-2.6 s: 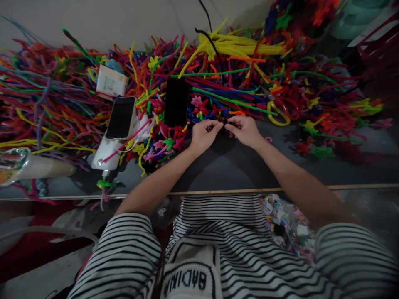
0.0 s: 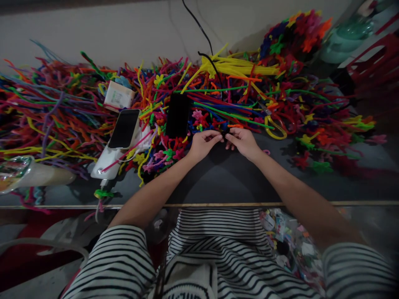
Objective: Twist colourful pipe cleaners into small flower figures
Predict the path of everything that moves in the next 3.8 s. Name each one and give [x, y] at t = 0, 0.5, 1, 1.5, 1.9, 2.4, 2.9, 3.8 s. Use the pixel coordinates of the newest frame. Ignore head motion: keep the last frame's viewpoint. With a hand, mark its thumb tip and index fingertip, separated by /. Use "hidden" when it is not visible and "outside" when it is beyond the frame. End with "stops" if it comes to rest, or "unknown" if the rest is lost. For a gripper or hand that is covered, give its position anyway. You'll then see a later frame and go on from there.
small black pipe cleaner flower: [224, 135] [224, 136] [226, 138] [223, 143] [224, 144] [225, 135] [225, 142] [224, 136]
left hand: [223, 137]/[222, 138] [223, 139]/[222, 140] [225, 140]/[225, 141] [223, 145]/[219, 148] [229, 148]/[220, 154] [223, 136]/[223, 134] [224, 144]/[223, 142] [225, 143]/[222, 137]
right hand: [221, 135]/[224, 136] [220, 136]/[224, 137] [220, 134]/[226, 137] [221, 148]/[222, 149] [220, 150]/[223, 149] [224, 138]/[225, 139] [223, 142]/[221, 142] [223, 140]/[220, 131]

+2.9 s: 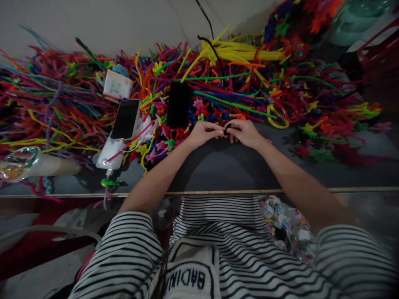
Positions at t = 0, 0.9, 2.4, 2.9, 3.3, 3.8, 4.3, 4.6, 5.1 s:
left hand: [225, 132]/[224, 132] [226, 133]/[223, 127] [228, 133]/[221, 134] [228, 131]/[224, 127] [223, 128]/[223, 127] [226, 131]/[224, 128] [222, 121]/[222, 120] [224, 125]/[224, 122] [228, 132]/[227, 128]
right hand: [224, 131]/[222, 131] [223, 129]/[221, 121] [223, 133]/[220, 130] [222, 127]/[221, 124] [228, 130]/[222, 123] [227, 130]/[221, 124] [223, 128]/[223, 131] [223, 128]/[225, 131] [222, 132]/[230, 135]

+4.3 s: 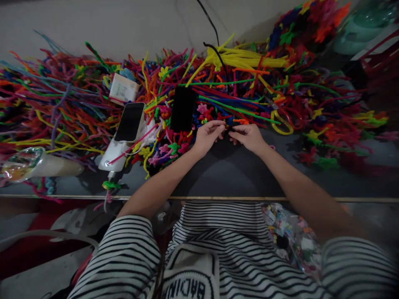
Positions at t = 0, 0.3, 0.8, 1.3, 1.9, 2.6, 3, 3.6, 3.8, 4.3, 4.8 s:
small black pipe cleaner flower: [228, 130] [229, 130] [232, 134] [233, 136] [230, 136] [231, 135] [229, 136] [226, 131] [226, 132] [221, 124] [228, 133]
left hand: [227, 126]/[226, 125] [229, 130]/[228, 127] [233, 138]/[231, 133] [232, 137]/[232, 132] [231, 139]/[227, 140] [232, 141]/[232, 131] [230, 140]/[230, 132] [228, 136]/[228, 126] [229, 137]/[228, 128] [225, 130]/[223, 119] [231, 140]/[229, 128]
right hand: [227, 133]/[227, 136] [227, 133]/[229, 136] [227, 137]/[234, 140] [227, 136]/[230, 138] [228, 139]/[230, 141] [228, 134]/[230, 142] [227, 134]/[231, 143] [229, 134]/[227, 130] [229, 134]/[227, 131] [234, 123]/[228, 123] [223, 132]/[222, 134]

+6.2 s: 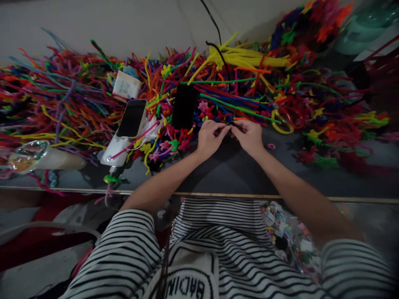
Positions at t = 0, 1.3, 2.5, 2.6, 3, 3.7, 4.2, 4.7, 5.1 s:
left hand: [229, 126]/[227, 129] [229, 130]/[227, 133] [233, 133]/[229, 132] [231, 132]/[229, 132] [226, 130]/[227, 131] stops
right hand: [230, 126]/[229, 125] [228, 132]/[227, 131] [231, 131]/[227, 128] [231, 131]/[227, 128] [231, 131]/[226, 129] [229, 129]/[229, 125] [228, 127]/[233, 130] stops

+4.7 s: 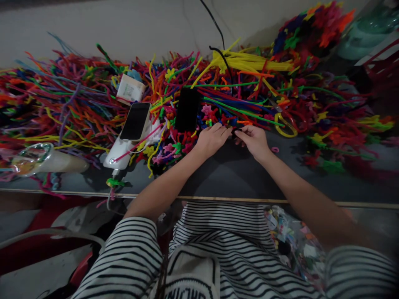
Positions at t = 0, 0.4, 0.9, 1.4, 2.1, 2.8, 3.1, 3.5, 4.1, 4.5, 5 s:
left hand: [230, 134]/[231, 131] [230, 136]/[231, 134] [232, 134]/[232, 133] [231, 133]/[231, 134] [232, 133]/[232, 134] [229, 133]/[229, 134] [232, 132]/[230, 137] [230, 126]/[228, 132] [229, 130]/[227, 129] stops
right hand: [232, 131]/[237, 134] [231, 133]/[235, 136] [234, 129]/[232, 128] [236, 133]/[232, 130] [232, 131]/[231, 129] [232, 133]/[230, 131] [231, 133]/[228, 136] [233, 131]/[227, 131] [231, 133]/[232, 131] [231, 135]/[232, 135] [232, 133]/[233, 130]

